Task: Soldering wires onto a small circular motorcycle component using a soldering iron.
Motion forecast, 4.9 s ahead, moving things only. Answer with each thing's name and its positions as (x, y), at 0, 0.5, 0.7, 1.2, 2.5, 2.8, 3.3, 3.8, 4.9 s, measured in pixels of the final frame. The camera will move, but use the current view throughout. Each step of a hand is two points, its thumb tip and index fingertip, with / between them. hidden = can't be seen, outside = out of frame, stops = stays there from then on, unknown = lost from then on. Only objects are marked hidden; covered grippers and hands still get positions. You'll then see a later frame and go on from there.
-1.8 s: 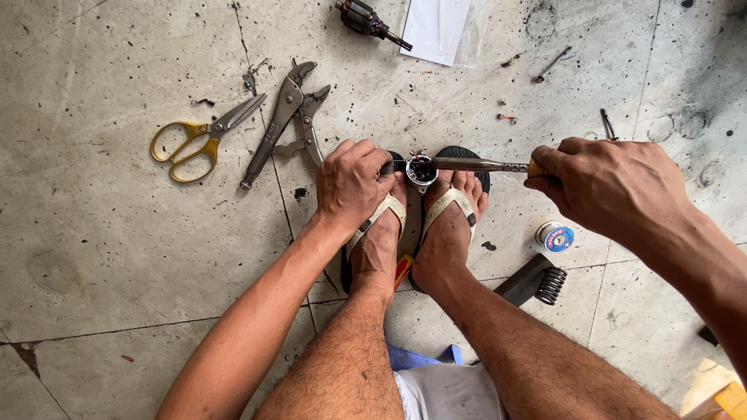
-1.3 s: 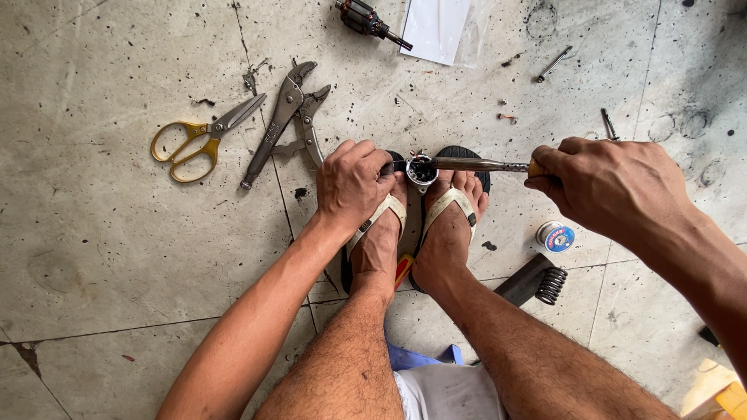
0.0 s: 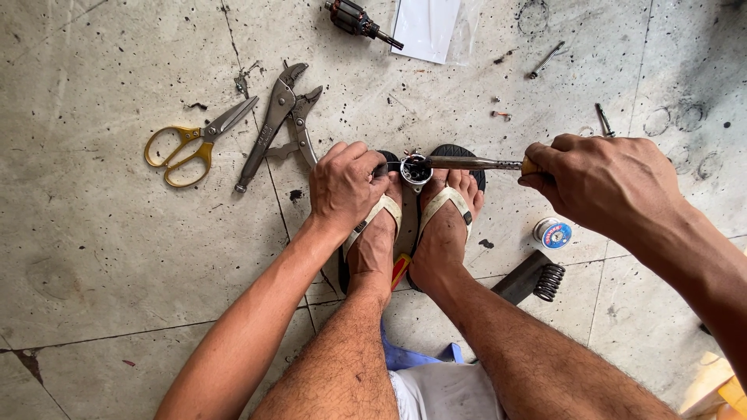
soldering iron with yellow wooden handle: (508, 165) (506, 165) (506, 165) (505, 165) (513, 166) (514, 165) (520, 165) (541, 186) (553, 197)
thin metal pick with dark handle: (382, 169) (380, 168) (382, 169) (380, 171) (382, 168) (385, 168) (378, 175) (385, 177) (392, 185)
left hand: (387, 167)/(379, 164) (387, 170)/(379, 164) (386, 168)/(380, 166) (385, 170)/(379, 165) (384, 168)/(380, 163) (393, 169)/(385, 162) (384, 175)/(379, 167) (389, 173)/(386, 165) (398, 185)/(395, 180)
right hand: (529, 171)/(548, 166) (528, 171)/(548, 166) (529, 170)/(548, 165) (529, 169)/(548, 164) (533, 175)/(557, 169) (535, 172)/(555, 166) (547, 172)/(543, 148) (581, 191)/(568, 168) (578, 206)/(572, 181)

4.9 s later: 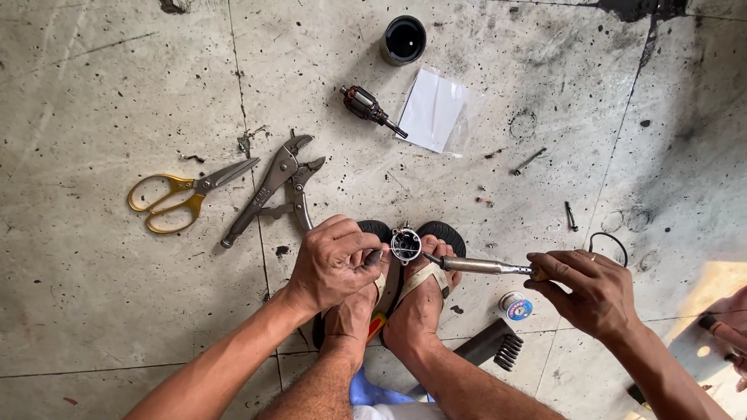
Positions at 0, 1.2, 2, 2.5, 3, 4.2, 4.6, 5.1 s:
soldering iron with yellow wooden handle: (511, 270) (510, 267) (509, 266) (509, 266) (508, 264) (498, 257) stops
thin metal pick with dark handle: (375, 255) (376, 257) (376, 258) (377, 258) (377, 254) (379, 240) stops
left hand: (380, 255)/(379, 252) (384, 258)/(381, 252) (386, 259)/(383, 251) (383, 259)/(384, 251) (379, 253)/(378, 249) (384, 240)/(380, 233) stops
right hand: (531, 280)/(529, 259) (533, 275)/(530, 256) (533, 275)/(529, 257) (531, 275)/(528, 255) (531, 272)/(526, 253) (517, 269)/(517, 255) stops

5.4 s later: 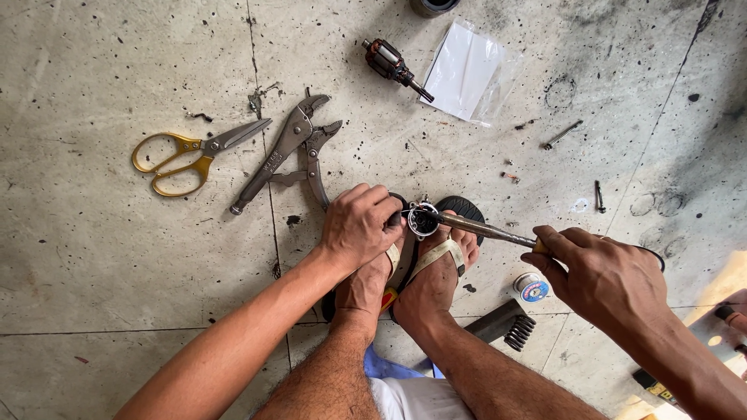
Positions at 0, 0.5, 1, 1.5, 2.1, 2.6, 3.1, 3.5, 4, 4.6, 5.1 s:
left hand: (398, 210)/(393, 209) (400, 214)/(394, 219) (396, 218)/(392, 225) (396, 215)/(390, 225) (393, 211)/(390, 226) (398, 214)/(395, 229) stops

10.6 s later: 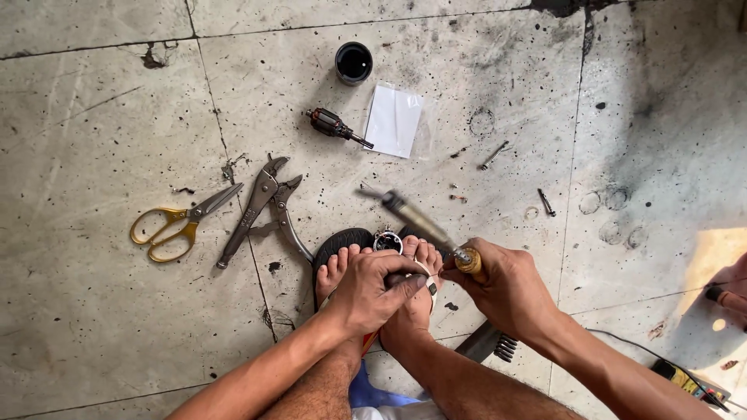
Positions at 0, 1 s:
soldering iron with yellow wooden handle: (447, 243) (494, 218)
left hand: (419, 280)/(423, 277) (308, 238)/(315, 226)
right hand: (452, 277)/(459, 264) (502, 242)/(520, 240)

